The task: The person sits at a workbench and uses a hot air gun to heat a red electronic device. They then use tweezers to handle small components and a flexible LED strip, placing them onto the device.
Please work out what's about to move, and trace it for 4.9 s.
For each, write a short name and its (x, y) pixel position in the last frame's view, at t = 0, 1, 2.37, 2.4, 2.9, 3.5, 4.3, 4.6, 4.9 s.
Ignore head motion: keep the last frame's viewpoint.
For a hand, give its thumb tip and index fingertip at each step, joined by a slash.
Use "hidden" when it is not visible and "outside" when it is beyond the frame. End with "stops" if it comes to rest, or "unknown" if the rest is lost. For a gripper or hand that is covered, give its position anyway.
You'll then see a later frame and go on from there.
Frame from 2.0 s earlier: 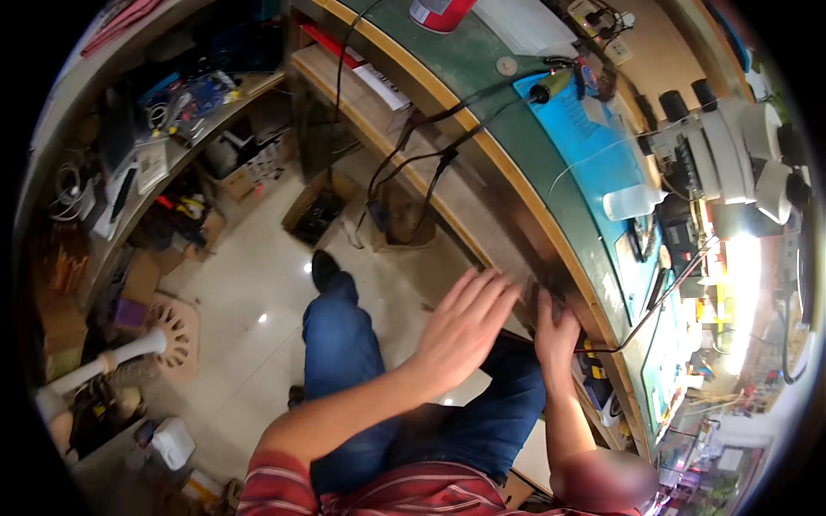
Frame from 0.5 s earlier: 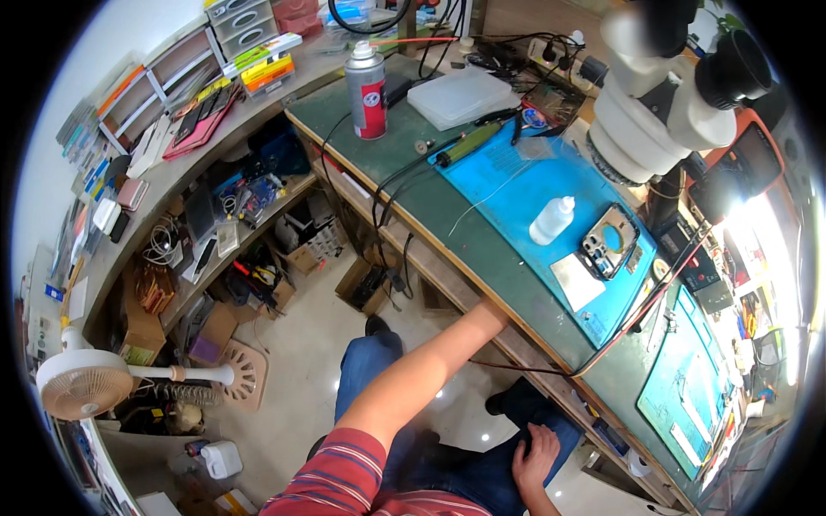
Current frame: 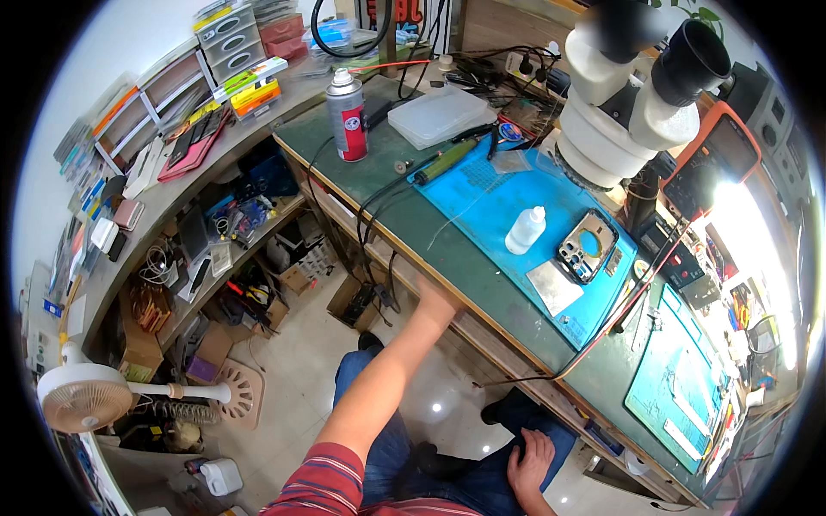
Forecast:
black and white heating platform with blue clamps: hidden hidden hidden hidden (362, 334) (368, 333) (376, 331) (388, 368) (385, 355)
left hand: (470, 268)/(463, 251) (432, 264)/(416, 233) (510, 103)/(505, 90) (510, 101)/(505, 88) (407, 313)/(411, 292) (426, 232)/(416, 214) (353, 388)/(339, 328) (359, 423)/(361, 377) (362, 413)/(342, 357)

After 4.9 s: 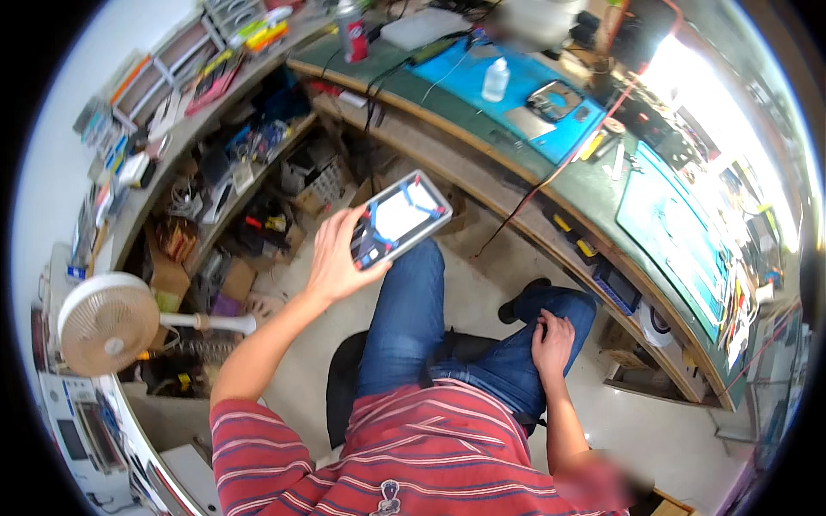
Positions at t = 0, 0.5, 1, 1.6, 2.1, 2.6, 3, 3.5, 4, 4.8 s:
black and white heating platform with blue clamps: (399, 219) (397, 158) (400, 141) (388, 139) (380, 138) (394, 127) stops
left hand: (380, 266)/(361, 207) (414, 187)/(374, 161) (421, 138)/(392, 128) (414, 120)/(400, 107) (425, 114)/(410, 105) (438, 206)/(427, 182) (433, 212)/(424, 185) unknown
right hand: (542, 327)/(545, 313) (518, 287)/(521, 265) (484, 173)/(501, 149) (504, 115)/(521, 107) (496, 115)/(513, 109) (501, 118)/(517, 114) (510, 120)/(525, 119) (512, 122)/(525, 123) (495, 144)/(507, 144) (499, 184)/(505, 173)

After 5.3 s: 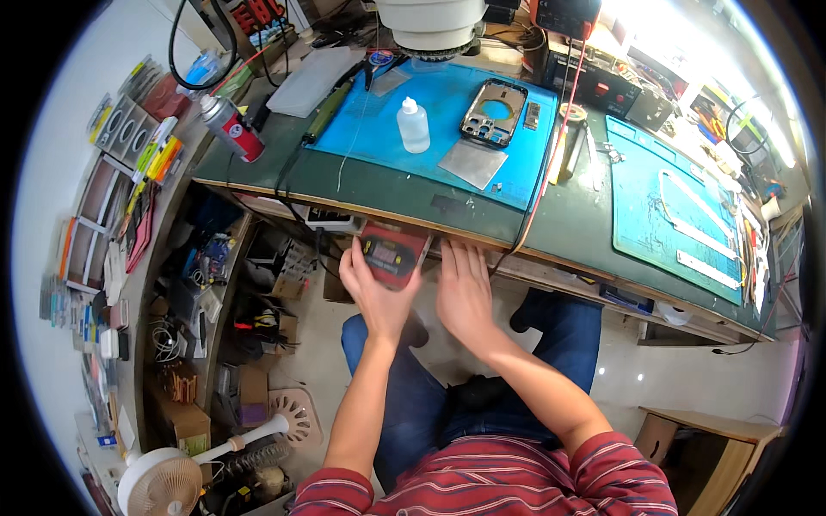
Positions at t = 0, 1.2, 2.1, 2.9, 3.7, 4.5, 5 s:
red preheater with digital display: (391, 254) (626, 224) (627, 215) stops
black power cord with inline switch: (319, 241) (319, 241) (319, 241) (319, 241) (297, 275) (292, 233) (315, 230)
left hand: (414, 269)/(356, 240) (568, 255)/(578, 156) (432, 353)/(420, 331) (380, 296)/(364, 285) (365, 291)/(360, 273) (333, 230)/(319, 231) (319, 230)/(311, 233)
right hand: (446, 273)/(449, 243) (627, 363)/(614, 347) (574, 352)/(580, 330) (588, 328)/(594, 305) (580, 323)/(584, 302) (573, 330)/(579, 312) (578, 334)/(585, 317)

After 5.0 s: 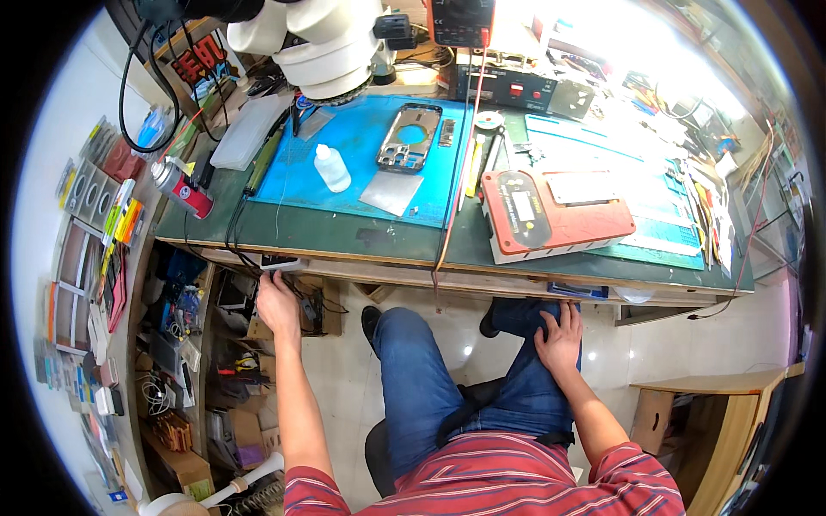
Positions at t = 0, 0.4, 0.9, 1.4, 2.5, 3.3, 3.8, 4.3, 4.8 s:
red preheater with digital display: (556, 214) (556, 214) (556, 214) (556, 214) (535, 211) (533, 205) (562, 214) stops
black power cord with inline switch: (265, 275) (260, 276) (261, 279) (321, 314) (332, 284) (358, 297) (392, 300) stops
left hand: (276, 272)/(270, 274) (279, 271)/(275, 276) (285, 280)/(277, 280) (453, 256)/(455, 235) (474, 242)/(474, 226) (479, 241)/(476, 234) (259, 147)/(256, 126) (331, 70)/(333, 68) (345, 52)/(342, 54)
right hand: (542, 330)/(545, 312) (540, 330)/(543, 313) (541, 331)/(544, 314) (545, 276)/(541, 173) (534, 260)/(507, 168) (536, 261)/(509, 169) (693, 231)/(692, 214) (670, 252)/(692, 237) (675, 281)/(692, 269)

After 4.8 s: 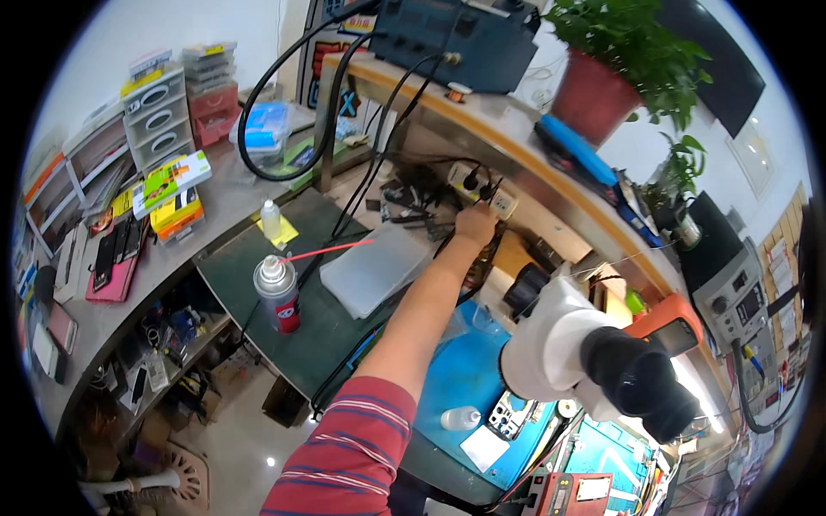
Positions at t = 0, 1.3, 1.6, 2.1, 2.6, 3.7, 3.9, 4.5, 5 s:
left hand: (492, 219)/(487, 216) (476, 186)/(472, 188) (484, 214)/(483, 216) (513, 242)/(512, 240) (500, 256)/(498, 243) (489, 228)/(494, 208) (424, 270)/(424, 265) (444, 233)/(445, 223) (476, 217)/(474, 222)

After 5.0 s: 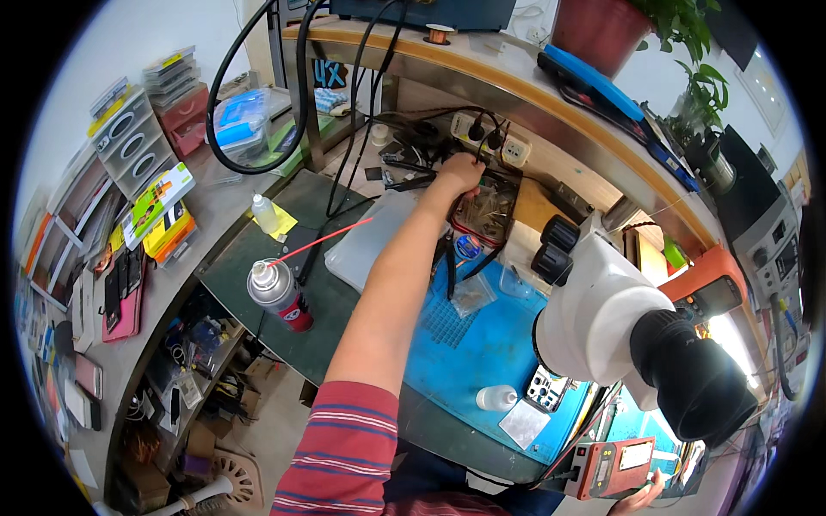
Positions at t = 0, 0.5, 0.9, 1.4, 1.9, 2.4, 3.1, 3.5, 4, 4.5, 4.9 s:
black power cord with inline switch: (457, 468) (457, 468) (457, 468) (457, 468) (457, 468) (451, 483) (457, 459) (449, 461) (470, 475) (493, 475) (493, 475)
left hand: (481, 168)/(479, 174) (485, 180)/(483, 186) (473, 194)/(470, 180) (416, 333)/(416, 302) (309, 362)/(305, 345) (332, 390)/(325, 379) (429, 448)/(440, 439) (404, 437)/(410, 428) (410, 442)/(415, 433) (412, 464)/(413, 449) (450, 479)/(459, 466)
right hand: (649, 483)/(658, 469) (651, 487)/(661, 471) (651, 485)/(660, 469) (650, 483)/(661, 466) (653, 474)/(664, 458) (651, 470)/(663, 455) (643, 477)/(653, 464) (637, 483)/(646, 470) (634, 485)/(641, 474) (633, 483)/(640, 472) (616, 490)/(620, 482)

